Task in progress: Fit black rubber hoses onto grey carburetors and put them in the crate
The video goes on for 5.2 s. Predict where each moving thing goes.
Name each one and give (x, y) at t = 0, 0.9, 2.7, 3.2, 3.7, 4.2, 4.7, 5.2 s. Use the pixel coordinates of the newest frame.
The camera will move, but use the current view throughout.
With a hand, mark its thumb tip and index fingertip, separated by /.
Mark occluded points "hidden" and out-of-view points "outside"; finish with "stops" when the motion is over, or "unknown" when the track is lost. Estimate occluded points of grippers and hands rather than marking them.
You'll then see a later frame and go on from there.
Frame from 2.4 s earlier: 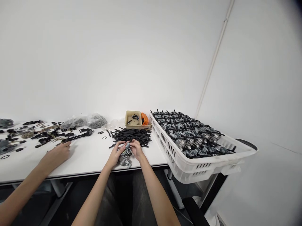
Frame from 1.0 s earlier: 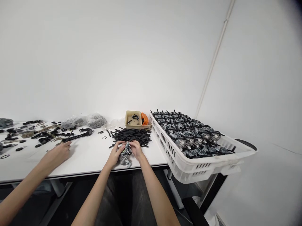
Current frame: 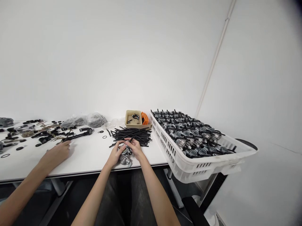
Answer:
grey metal carburetor: (126, 156) (125, 156) hidden (110, 144) (105, 149) (106, 149) (108, 150) (108, 150)
long black rubber hose: hidden hidden hidden (134, 136) (146, 129) (125, 146) (137, 146) (137, 146)
short black rubber hose: (129, 140) hidden hidden hidden (99, 137) (104, 135) (106, 136) (107, 136)
right hand: (126, 143)/(126, 139) (129, 143)/(127, 142) (132, 137)/(131, 137) (130, 137)/(126, 135) (141, 129)/(140, 127) (128, 143)/(128, 143) (120, 149)/(120, 150) (119, 150)/(119, 151)

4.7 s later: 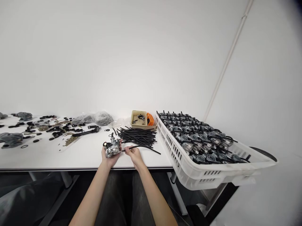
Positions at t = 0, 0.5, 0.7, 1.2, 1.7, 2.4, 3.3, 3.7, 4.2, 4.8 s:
long black rubber hose: (142, 146) (141, 146) (141, 147) (138, 146) (140, 146) (143, 152) (143, 154) (142, 152) (143, 150) (141, 142)
right hand: (126, 148)/(125, 149) (124, 150)/(124, 151) (124, 149)/(124, 151) (123, 152)/(124, 152) (122, 152)/(123, 153) (122, 151)/(123, 152) (120, 151)/(122, 153) (120, 151)/(121, 153) (122, 151)/(123, 150) (124, 149)/(125, 141)

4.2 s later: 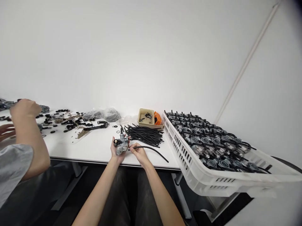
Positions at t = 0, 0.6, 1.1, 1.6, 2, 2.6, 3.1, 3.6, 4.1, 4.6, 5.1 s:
grey metal carburetor: (122, 144) (127, 146) (130, 144) (132, 142) (129, 142) (131, 143) stops
long black rubber hose: (151, 148) (149, 140) (157, 146) (156, 153) (157, 145) (146, 142) (140, 135) (133, 132) (127, 136) (126, 139) (131, 140)
left hand: (115, 137)/(125, 134) (121, 136)/(130, 135) (124, 136)/(132, 137) (129, 138)/(130, 133) (127, 139)/(128, 134) (129, 140)/(129, 134) (128, 141)/(131, 136) (127, 139)/(132, 141) (128, 139)/(133, 144) (127, 140)/(132, 144) (129, 141)/(132, 141)
right hand: (130, 147)/(131, 147) (132, 146)/(133, 138) (134, 144)/(139, 138) (135, 144)/(140, 136) (138, 143)/(140, 139) (141, 142)/(146, 138) (140, 143)/(139, 140) (138, 147)/(140, 136) (136, 150)/(139, 136) (137, 151)/(141, 136) (140, 144)/(143, 135)

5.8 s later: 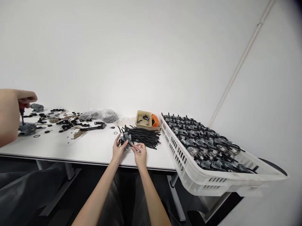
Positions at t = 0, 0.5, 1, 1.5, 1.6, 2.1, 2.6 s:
grey metal carburetor: (126, 141) (127, 141) (128, 143) (128, 143) (128, 143) (131, 145) (131, 146)
left hand: (128, 141)/(121, 134) (130, 142)/(124, 134) (130, 142)/(125, 135) (130, 142)/(126, 135) (130, 142)/(126, 135) (132, 143)/(129, 136) (132, 144)/(129, 136)
right hand: (132, 147)/(132, 144) (137, 148)/(133, 146) (137, 148)/(135, 146) (137, 149)/(135, 147) (137, 149)/(135, 147) (132, 147)/(138, 139) (133, 147)/(138, 140)

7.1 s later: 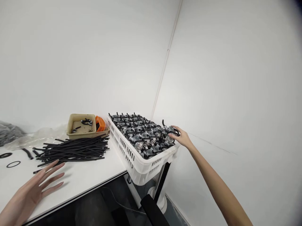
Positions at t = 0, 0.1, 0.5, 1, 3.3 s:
grey metal carburetor: (170, 131) (165, 133) (153, 146) (150, 148) (172, 138)
long black rubber hose: (176, 132) (172, 133) (149, 142) (149, 142) (176, 136)
right hand: (170, 134)/(170, 126) (166, 137)/(164, 128) (150, 146)/(146, 138) (146, 147)/(148, 141) (174, 139)/(173, 134)

